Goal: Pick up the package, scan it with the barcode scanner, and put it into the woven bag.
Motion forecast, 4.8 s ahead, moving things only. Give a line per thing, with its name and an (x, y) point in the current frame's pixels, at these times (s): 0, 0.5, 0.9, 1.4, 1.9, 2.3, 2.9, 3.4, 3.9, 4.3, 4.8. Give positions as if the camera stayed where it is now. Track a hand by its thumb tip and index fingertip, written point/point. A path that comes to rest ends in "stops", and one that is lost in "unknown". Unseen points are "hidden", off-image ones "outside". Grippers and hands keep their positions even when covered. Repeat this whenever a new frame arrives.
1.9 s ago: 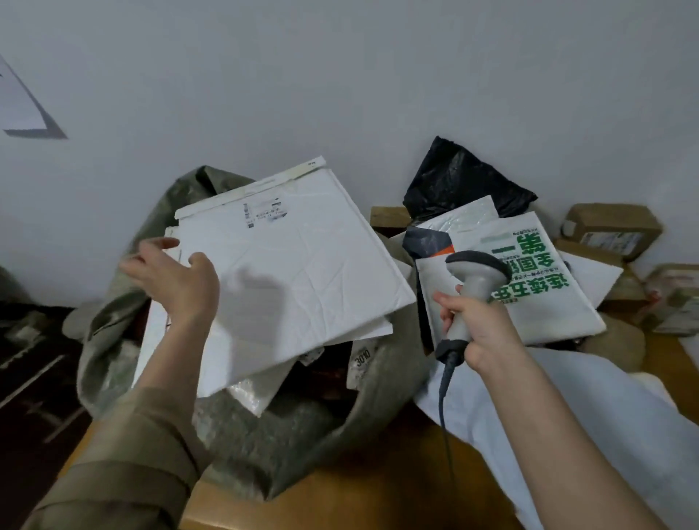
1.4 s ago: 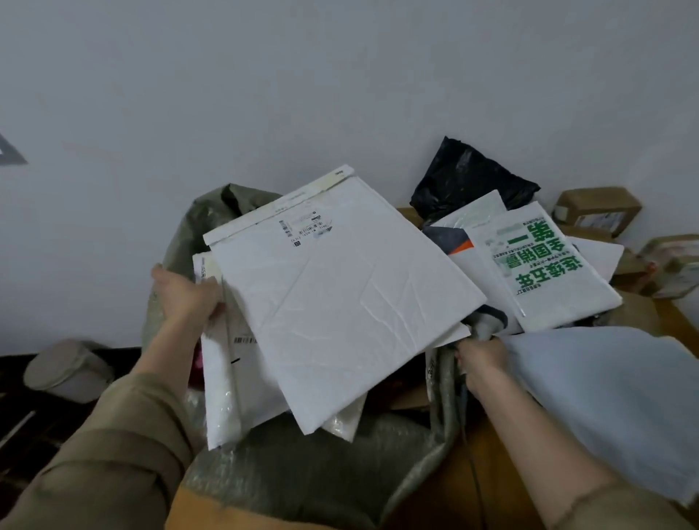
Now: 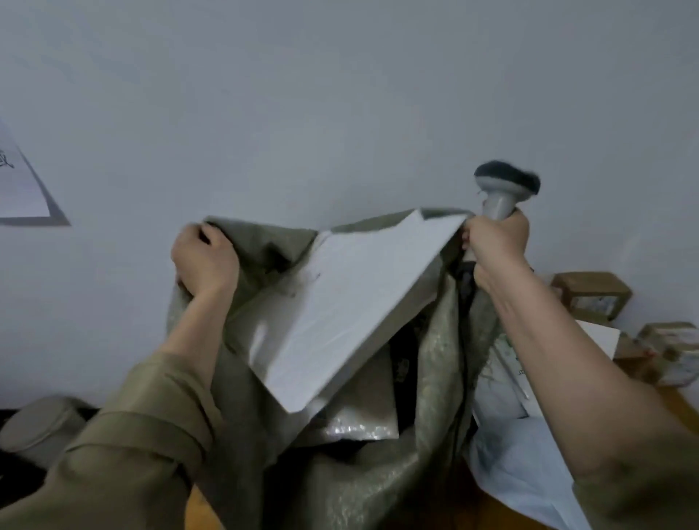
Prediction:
gray barcode scanner: (501, 199) (533, 214) (524, 222) (512, 231) (527, 203) (506, 266) (456, 353) (474, 261) (495, 239) (427, 224) (429, 278)
green woven bag: (328, 382) (341, 371) (339, 377) (346, 376) (327, 350) (333, 384) (339, 415) (326, 400) (341, 401) (351, 370) (350, 374)
large white padded envelope: (339, 301) (341, 351) (344, 366) (331, 369) (321, 346) (337, 366) (343, 375) (326, 346) (344, 357) stops
left hand: (205, 228)/(216, 242) (393, 356)/(391, 317) (365, 368)/(386, 338) (249, 296)/(237, 295) (177, 178)/(187, 189) (255, 274)/(222, 236) (251, 390)/(227, 390) (184, 278)/(198, 269) (225, 301)/(206, 289) (297, 250)/(291, 226) (272, 267)/(266, 265)
right hand: (469, 223)/(481, 205) (494, 235)/(510, 219) (488, 242)/(502, 226) (479, 253)/(489, 241) (488, 222)/(506, 206) (465, 276)/(496, 273) (411, 366)/(466, 368) (439, 277)/(457, 271) (458, 254)/(478, 248) (414, 243)/(417, 232) (417, 291)/(424, 289)

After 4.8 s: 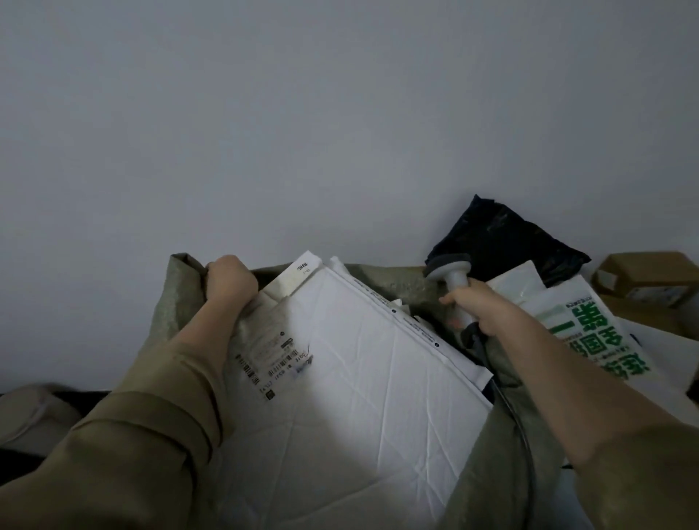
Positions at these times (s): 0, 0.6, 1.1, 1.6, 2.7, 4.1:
gray barcode scanner: (455, 281) (437, 219) (502, 262) (519, 408) outside outside
green woven bag: (349, 415) (319, 380) (334, 416) (309, 420) (293, 437) (312, 417)
large white padded envelope: (344, 410) (344, 410) (344, 410) (341, 410) (304, 405) (304, 405)
pale blue plastic mailer: (568, 505) (568, 505) (568, 505) (568, 505) (568, 505) (638, 378)
left hand: (234, 276)/(227, 271) (198, 210)/(191, 214) (236, 327)/(231, 298) (350, 509)/(354, 440) outside outside
right hand: (438, 301)/(447, 294) (416, 242)/(429, 214) (492, 303)/(501, 276) (485, 434)/(521, 409) outside outside

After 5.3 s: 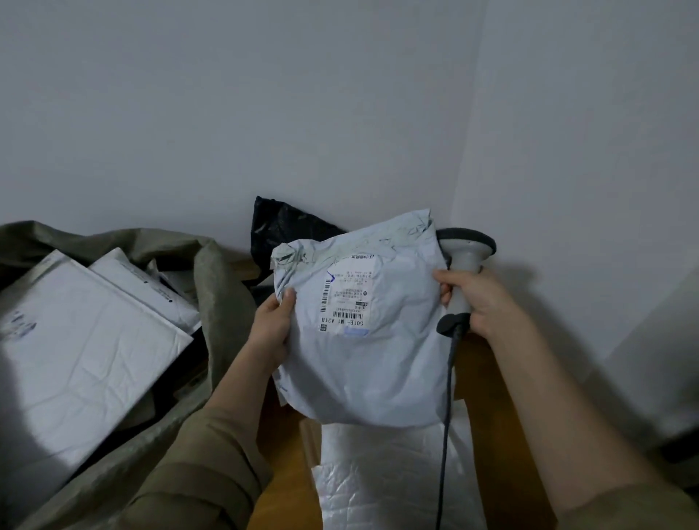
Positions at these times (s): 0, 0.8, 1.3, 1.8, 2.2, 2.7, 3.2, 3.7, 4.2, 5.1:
gray barcode scanner: (463, 267) (444, 334) (444, 308) (457, 327) (456, 329) (436, 326) (424, 323) (433, 314) (441, 305) (448, 307)
pale blue plastic mailer: (363, 322) (386, 404) (333, 339) (355, 346) (358, 338) (368, 340) (370, 345) (372, 348) (373, 347) (374, 353)
left hand: (295, 290)/(306, 294) (344, 398)/(331, 406) (332, 363)/(331, 362) (314, 379)/(294, 386) (327, 363)/(327, 371) (391, 386)/(401, 405) (350, 411)/(339, 396) (344, 424)/(334, 398) (341, 412)/(333, 398) (332, 413)/(330, 410)
right hand: (430, 276)/(441, 277) (426, 339)/(432, 338) (426, 313)/(434, 310) (441, 332)/(448, 329) (439, 332)/(444, 330) (421, 322)/(426, 323) (421, 315)/(419, 323) (428, 301)/(427, 310) (435, 291)/(430, 303) (443, 294)/(436, 308)

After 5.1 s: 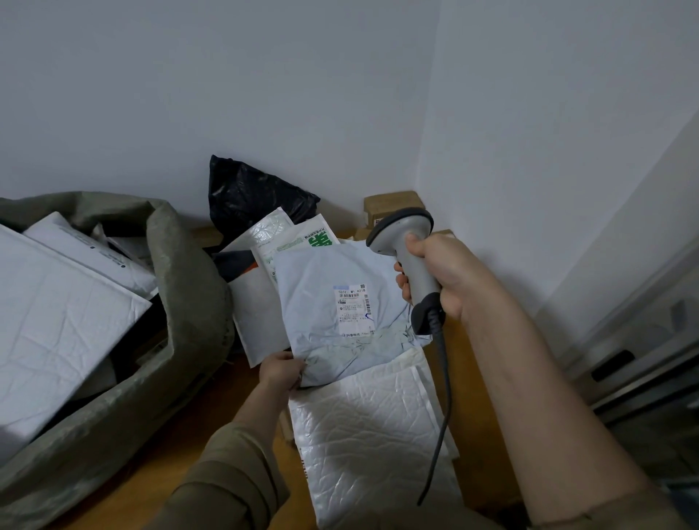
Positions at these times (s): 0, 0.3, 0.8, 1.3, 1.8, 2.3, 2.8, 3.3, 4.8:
gray barcode scanner: (408, 254) (413, 255) (405, 256) (340, 254) (314, 269) (366, 269) (403, 275) (406, 260) (400, 263)
pale blue plastic mailer: (342, 311) (343, 311) (335, 301) (63, 212) (34, 328) (56, 290) stops
glossy white bubble mailer: (371, 446) (371, 446) (371, 446) (371, 446) (371, 446) (371, 446) (364, 424) (348, 306) (297, 285)
left hand: (301, 368)/(300, 366) (316, 349)/(308, 357) (305, 328)/(305, 333) (113, 293)/(123, 283) (145, 353)/(122, 348) (257, 312)/(252, 308) (321, 391)/(320, 361) (308, 310)/(307, 307) (280, 341)/(277, 334)
right hand: (403, 240)/(397, 255) (405, 240)/(399, 256) (396, 239)/(389, 255) (332, 241)/(321, 262) (307, 257)/(300, 278) (359, 258)/(355, 273) (396, 262)/(395, 274) (403, 248)/(390, 259) (397, 251)/(387, 262)

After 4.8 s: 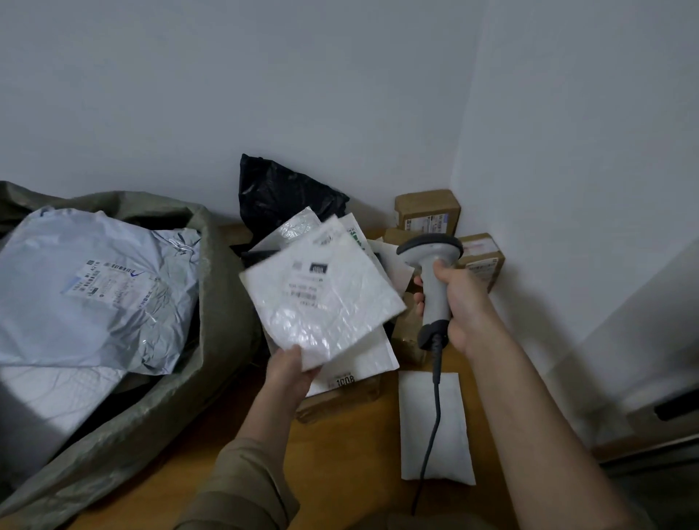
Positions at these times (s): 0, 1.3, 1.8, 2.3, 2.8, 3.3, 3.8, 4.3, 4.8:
gray barcode scanner: (433, 275) (394, 323) (407, 322) (388, 320) (397, 326) (382, 277) (383, 256) (389, 244) (389, 242)
glossy white bubble mailer: (322, 291) (339, 368) (348, 406) (335, 409) (333, 376) (326, 344) stops
left hand: (303, 347)/(301, 339) (290, 342)/(303, 339) (326, 375)/(263, 369) (317, 380)/(312, 377) (346, 396)/(331, 356) (300, 370)/(303, 340) (304, 379)/(319, 350) stops
right hand: (430, 262)/(419, 274) (387, 302)/(381, 320) (398, 301)/(393, 317) (380, 300)/(371, 322) (389, 306)/(388, 319) (373, 262)/(375, 280) (373, 233)/(376, 259) (380, 217)/(384, 253) (378, 217)/(383, 247)

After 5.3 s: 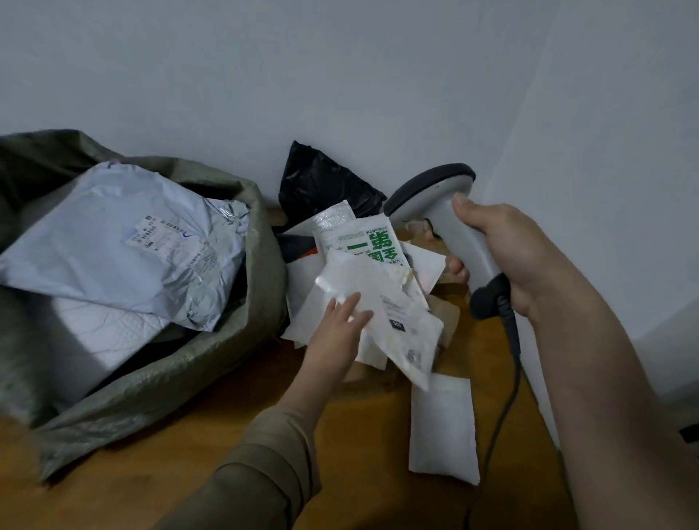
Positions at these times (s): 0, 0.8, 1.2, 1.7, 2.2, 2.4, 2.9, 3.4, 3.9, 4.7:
gray barcode scanner: (450, 219) (378, 225) (434, 251) (489, 273) (461, 249) (456, 253) (459, 264) (461, 270) (435, 281) (448, 264)
glossy white bubble mailer: (380, 317) (101, 295) (154, 286) stops
white bubble mailer with yellowish flap: (322, 311) (322, 311) (355, 302) (362, 286) (384, 284) (375, 337) (390, 349) (377, 358) (367, 357) (372, 346)
left hand: (351, 331)/(369, 307) (240, 285)/(222, 290) (348, 334)/(348, 295) (347, 331)/(350, 330) (335, 313)/(342, 303) (328, 372)/(330, 368) (329, 321)/(329, 311) (355, 310)/(347, 300) (347, 372)/(297, 359) (343, 363)/(336, 354)
right hand: (447, 193)/(432, 230) (374, 201)/(361, 230) (434, 229)/(421, 255) (491, 249)/(476, 273) (462, 227)/(441, 255) (457, 231)/(441, 259) (459, 245)/(448, 268) (459, 249)/(451, 270) (433, 260)/(425, 286) (449, 233)/(431, 264)

